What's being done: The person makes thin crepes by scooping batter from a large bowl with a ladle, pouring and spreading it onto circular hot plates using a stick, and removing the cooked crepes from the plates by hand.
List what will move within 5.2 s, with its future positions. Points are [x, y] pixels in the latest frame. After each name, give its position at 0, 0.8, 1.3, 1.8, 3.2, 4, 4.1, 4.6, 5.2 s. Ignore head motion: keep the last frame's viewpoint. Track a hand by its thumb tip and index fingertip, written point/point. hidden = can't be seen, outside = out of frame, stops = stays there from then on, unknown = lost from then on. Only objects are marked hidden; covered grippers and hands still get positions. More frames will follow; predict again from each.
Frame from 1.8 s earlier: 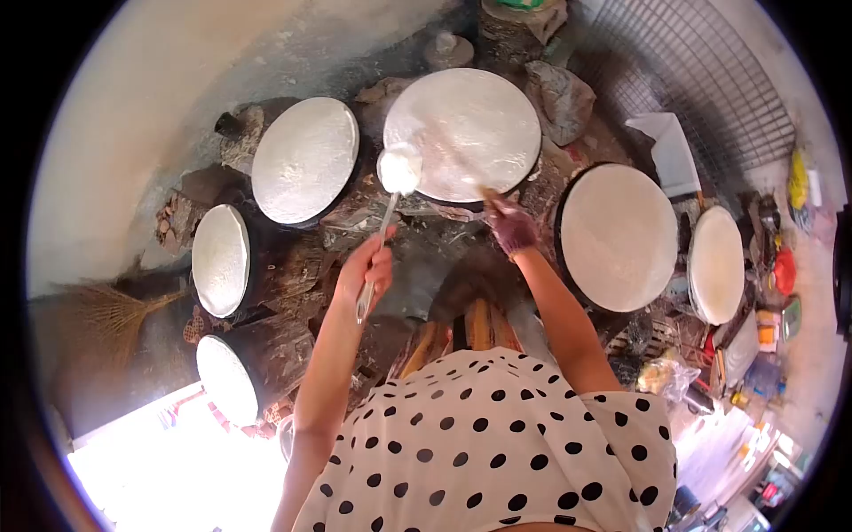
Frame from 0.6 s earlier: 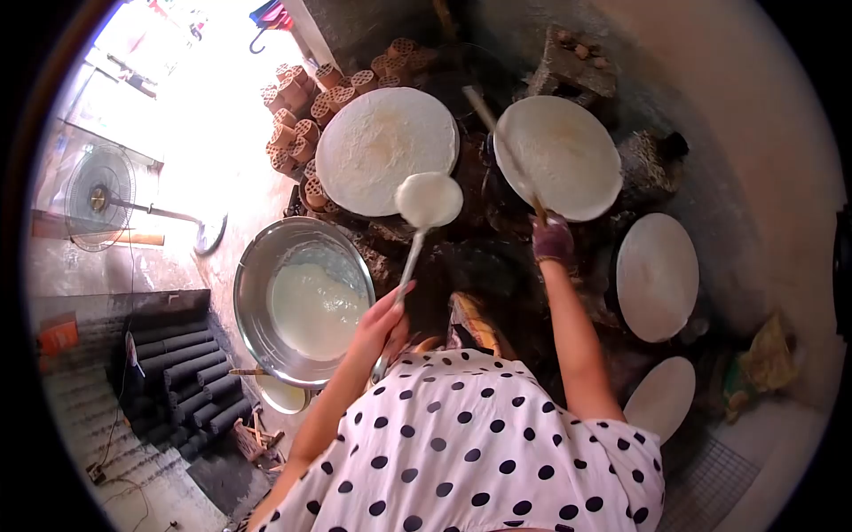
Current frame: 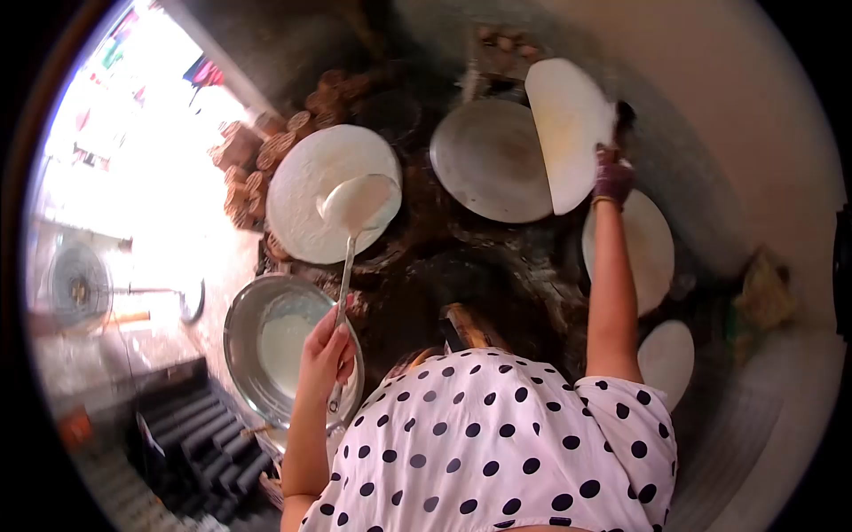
metal ladle: [350, 253] [570, 299] [633, 387] [506, 343] [232, 306] [475, 313] [528, 352] [613, 427] [617, 437]
flat wooden spreading stick: [620, 133] outside [589, 521] [670, 398] [209, 143] [726, 420] [702, 487] outside [638, 473]
thin round crepe: [568, 132] [676, 495] [626, 497] [631, 506] [631, 506] [631, 506] [631, 506] hidden hidden
thin round crepe: [326, 190] [326, 190] [326, 190] [326, 190] [254, 160] [696, 337] [699, 408] [622, 497] [632, 500]
left hand: [345, 321]/[353, 300] [536, 293]/[549, 304] [616, 391]/[618, 392] [476, 369]/[495, 357] [238, 336]/[243, 323] [435, 335]/[454, 328] [490, 368]/[506, 362] [599, 431]/[599, 429] [585, 454]/[594, 443]
right hand: [598, 149]/[605, 164] [631, 525]/[631, 518] [599, 497]/[594, 495] [646, 395]/[637, 396] [251, 147]/[246, 126] [712, 408]/[723, 407] [694, 470]/[702, 472] [597, 519]/[588, 524] [603, 484]/[605, 481]

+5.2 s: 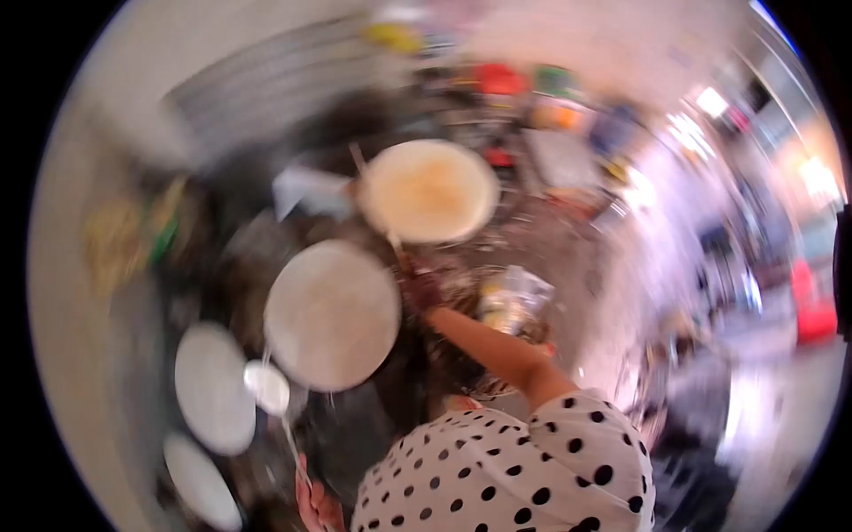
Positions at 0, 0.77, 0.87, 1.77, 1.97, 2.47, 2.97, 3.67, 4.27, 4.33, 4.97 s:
metal ladle: [286, 427] outside outside outside outside outside outside outside outside outside outside
flat wooden spreading stick: [383, 219] outside outside outside outside outside outside outside outside outside outside
left hand: [306, 483]/[301, 459] outside outside outside outside outside outside outside outside outside outside
right hand: [416, 267]/[414, 261] outside outside outside outside outside outside outside outside outside outside

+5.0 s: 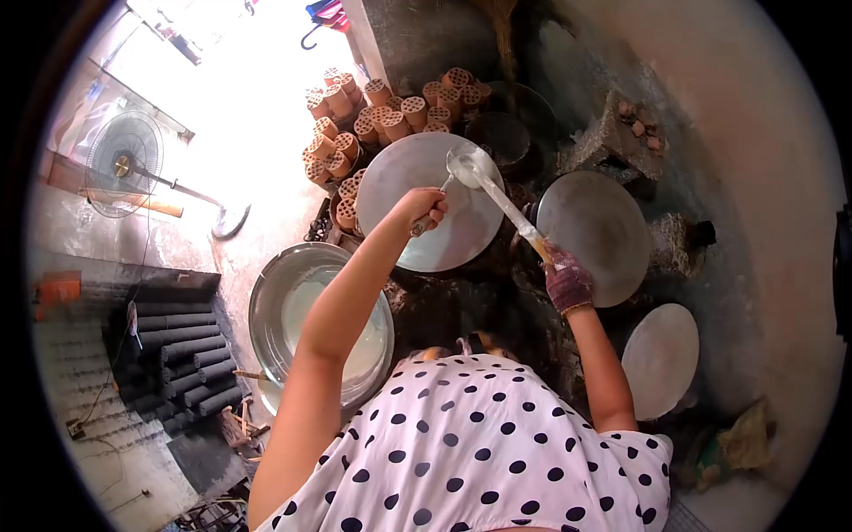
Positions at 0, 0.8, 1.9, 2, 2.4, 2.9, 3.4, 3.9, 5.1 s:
metal ladle: [449, 181] [341, 163] [319, 312] [318, 312] [326, 315] [331, 321] [332, 326] [336, 335] [336, 364]
flat wooden spreading stick: [519, 222] [488, 222] [457, 189] [481, 183] [464, 184] [456, 180] [427, 192] [432, 210] [399, 253]
left hand: [444, 193]/[447, 196] [358, 214]/[347, 192] [328, 353]/[331, 335] [329, 354]/[332, 337] [334, 353]/[337, 337] [340, 360]/[342, 343] [342, 364]/[344, 349] [347, 370]/[349, 355] [346, 394]/[348, 380]
right hand: [544, 264]/[546, 242] [485, 258]/[493, 246] [479, 216]/[478, 204] [486, 216]/[487, 204] [485, 209]/[485, 194] [479, 204]/[480, 191] [467, 209]/[463, 192] [474, 216]/[465, 201] [412, 284]/[411, 284]

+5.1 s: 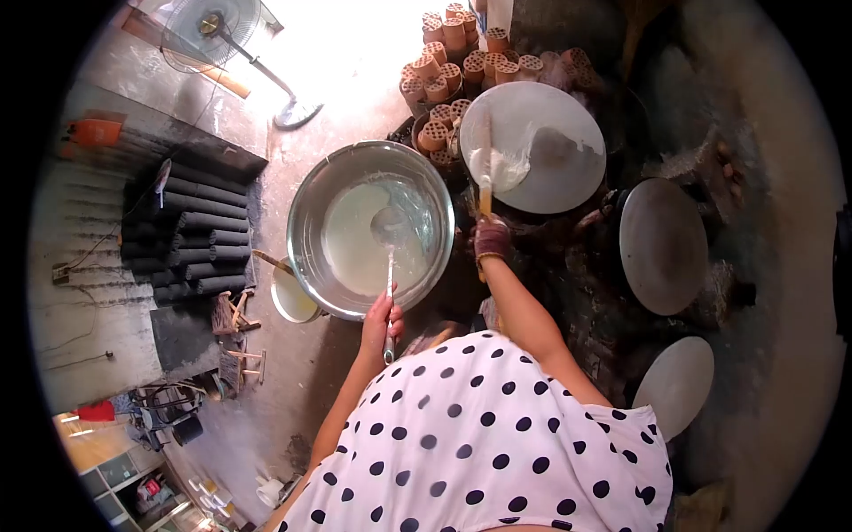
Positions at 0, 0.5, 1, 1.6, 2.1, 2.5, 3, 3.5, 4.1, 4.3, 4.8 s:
metal ladle: [390, 263] [346, 285] [360, 279] [431, 257] [455, 247] [457, 253] [470, 251] [512, 176] [493, 209] [448, 259] [340, 244]
flat wooden spreading stick: [486, 184] [487, 202] [501, 218] [568, 229] [597, 200] [600, 198] [584, 193] [566, 219] [578, 210] [539, 240] [428, 223]
left hand: [389, 298]/[395, 285] [344, 322]/[351, 306] [354, 315]/[363, 299] [423, 301]/[432, 284] [447, 294]/[455, 276] [447, 298]/[455, 280] [457, 286]/[464, 271] [518, 198]/[520, 203] [476, 236]/[491, 226] [426, 280]/[445, 267] [339, 255]/[345, 252]
right hand: [488, 218]/[485, 218] [482, 227]/[480, 234] [506, 253]/[503, 260] [573, 260]/[569, 264] [590, 226]/[596, 214] [581, 220]/[585, 209] [589, 215]/[586, 205] [569, 249]/[570, 245] [579, 243]/[582, 229] [577, 272]/[583, 257] [456, 247]/[452, 230]

